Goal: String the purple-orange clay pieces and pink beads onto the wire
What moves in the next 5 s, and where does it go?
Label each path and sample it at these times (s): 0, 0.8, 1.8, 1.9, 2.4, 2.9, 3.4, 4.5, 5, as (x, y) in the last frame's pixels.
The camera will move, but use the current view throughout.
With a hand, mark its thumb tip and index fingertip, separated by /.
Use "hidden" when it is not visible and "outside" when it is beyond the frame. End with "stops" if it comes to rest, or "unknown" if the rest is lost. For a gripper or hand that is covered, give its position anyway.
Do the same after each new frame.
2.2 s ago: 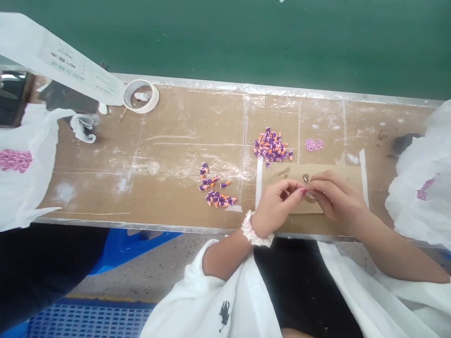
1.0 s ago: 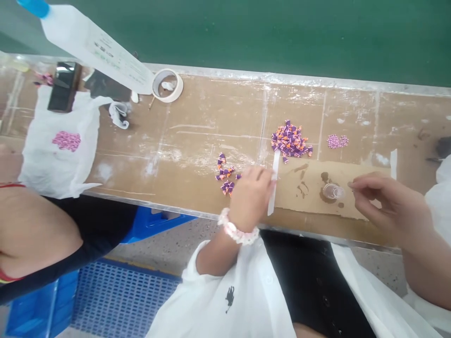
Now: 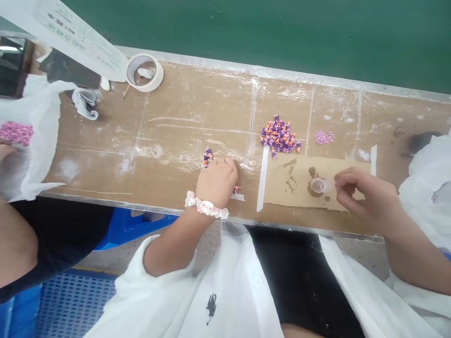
thin wire: (333, 180) (322, 194) hidden hidden (332, 142) (328, 137) (337, 137) hidden hidden
purple-orange clay piece: hidden (313, 198) (315, 201) (315, 198) (293, 161) (304, 172) (308, 174) (330, 194) (326, 195)
left hand: (227, 171)/(228, 173) (324, 193)/(310, 199) (327, 197)/(311, 201) (326, 191)/(311, 195) (293, 153)/(290, 141) (306, 171)/(306, 166) (311, 174)/(310, 170) (342, 189)/(334, 195) (337, 192)/(328, 199)
right hand: (338, 190)/(339, 192) (329, 205)/(340, 217) (324, 207)/(325, 224) (323, 205)/(325, 215) (337, 149)/(332, 146) (332, 144)/(330, 147) (341, 141)/(339, 141) (336, 182)/(337, 190) (333, 197)/(330, 199)

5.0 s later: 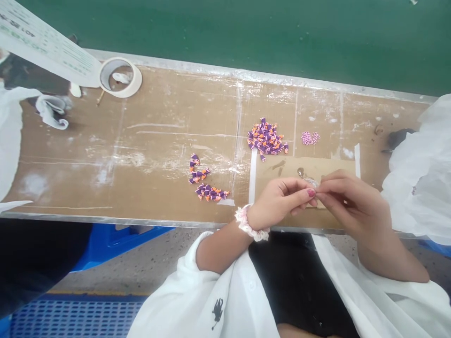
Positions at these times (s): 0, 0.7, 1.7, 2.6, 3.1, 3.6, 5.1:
thin wire: hidden hidden (315, 181) (330, 179) (333, 178) (336, 178) (307, 188)
purple-orange clay piece: (313, 195) (315, 197) (289, 179) hidden hidden hidden hidden
purple-orange clay piece: hidden hidden hidden hidden hidden (240, 180) (298, 186)
left hand: (322, 192)/(315, 199) (318, 195)/(316, 202) (288, 180)/(292, 179) (217, 176)/(221, 174) (223, 195)/(222, 198) (238, 182)/(238, 187) (306, 187)/(303, 190)
right hand: (320, 197)/(317, 199) (321, 201)/(329, 202) (321, 189)/(322, 185) (339, 184)/(340, 185) unknown

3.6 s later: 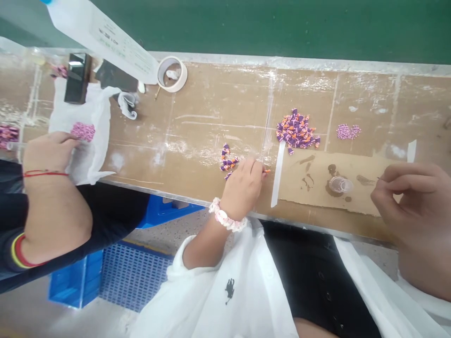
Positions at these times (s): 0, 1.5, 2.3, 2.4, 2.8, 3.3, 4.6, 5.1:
thin wire: (378, 178) (342, 186) (343, 195) (343, 195) hidden hidden hidden (390, 181)
purple-orange clay piece: (266, 171) (330, 182) (335, 197) (335, 197) (334, 201) (336, 203) (314, 183) hidden
left hand: (264, 172)/(264, 177) (341, 184)/(336, 187) (339, 190)/(328, 194) (339, 192)/(328, 196) (340, 198)/(327, 200) (343, 204)/(328, 206) (316, 182)/(310, 185) (291, 137)/(301, 118)
right hand: (369, 189)/(385, 200) (363, 192)/(387, 197) (346, 204)/(363, 221) (345, 204)/(359, 223) (340, 209)/(353, 214) (341, 212)/(350, 212) (373, 208)/(366, 204) (383, 199)/(388, 197)

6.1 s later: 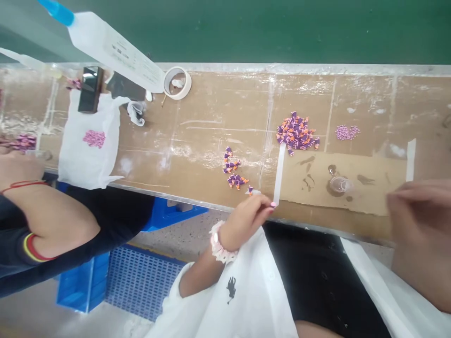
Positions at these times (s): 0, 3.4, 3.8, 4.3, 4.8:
purple-orange clay piece: (273, 204) (332, 190) (348, 186) (348, 178) (342, 172)
left hand: (269, 207)/(269, 211) (334, 189)/(326, 186) (346, 190)/(337, 190) (343, 190)/(344, 190) (342, 186)/(344, 184)

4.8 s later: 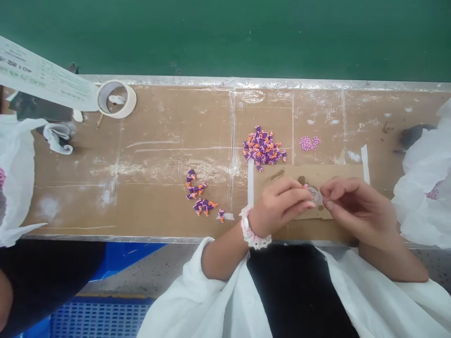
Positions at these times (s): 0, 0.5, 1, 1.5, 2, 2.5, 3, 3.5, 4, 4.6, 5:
thin wire: (320, 192) (312, 195) (324, 190) (316, 193) hidden hidden hidden hidden (319, 151) (326, 150) (331, 150)
purple-orange clay piece: (309, 191) (296, 176) (297, 180) (308, 191) (309, 195) (311, 197) (311, 199) (312, 201) (271, 160) (288, 171) (305, 199)
left hand: (311, 204)/(313, 201) (305, 184)/(299, 176) (308, 183)/(302, 186) (312, 185)/(305, 193) (315, 189)/(307, 196) (319, 195)/(309, 198) (319, 197)/(308, 201) (320, 199)/(308, 203) (277, 157)/(270, 145) (294, 172)/(291, 168) (305, 199)/(307, 196)
right hand: (326, 202)/(332, 203) (319, 203)/(313, 204) (328, 198)/(340, 207) (319, 200)/(329, 212) (317, 201)/(326, 204) (318, 203)/(325, 205) (319, 206)/(327, 207) (318, 205)/(327, 212) (327, 155)/(320, 157) (321, 150)/(316, 154) (338, 152)/(333, 155)

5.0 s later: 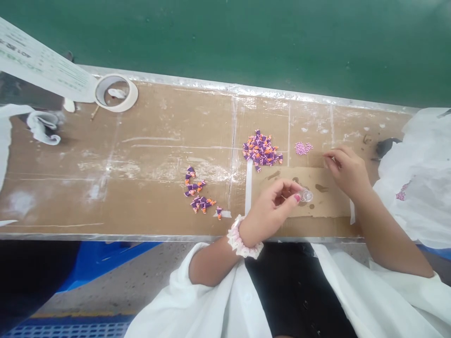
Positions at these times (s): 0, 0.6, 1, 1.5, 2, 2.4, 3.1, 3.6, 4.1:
thin wire: (321, 155) hidden hidden hidden hidden hidden hidden (310, 151) (314, 152)
left hand: (300, 196)/(301, 193) (280, 198)/(284, 198) (280, 202)/(285, 201) stops
right hand: (327, 157)/(323, 159) (316, 160)/(325, 170) (304, 159)/(315, 171) (296, 157)/(321, 169) (309, 148)/(304, 163) (316, 153)/(315, 168) (301, 147)/(296, 173) (314, 153)/(314, 156) (318, 155)/(316, 158)

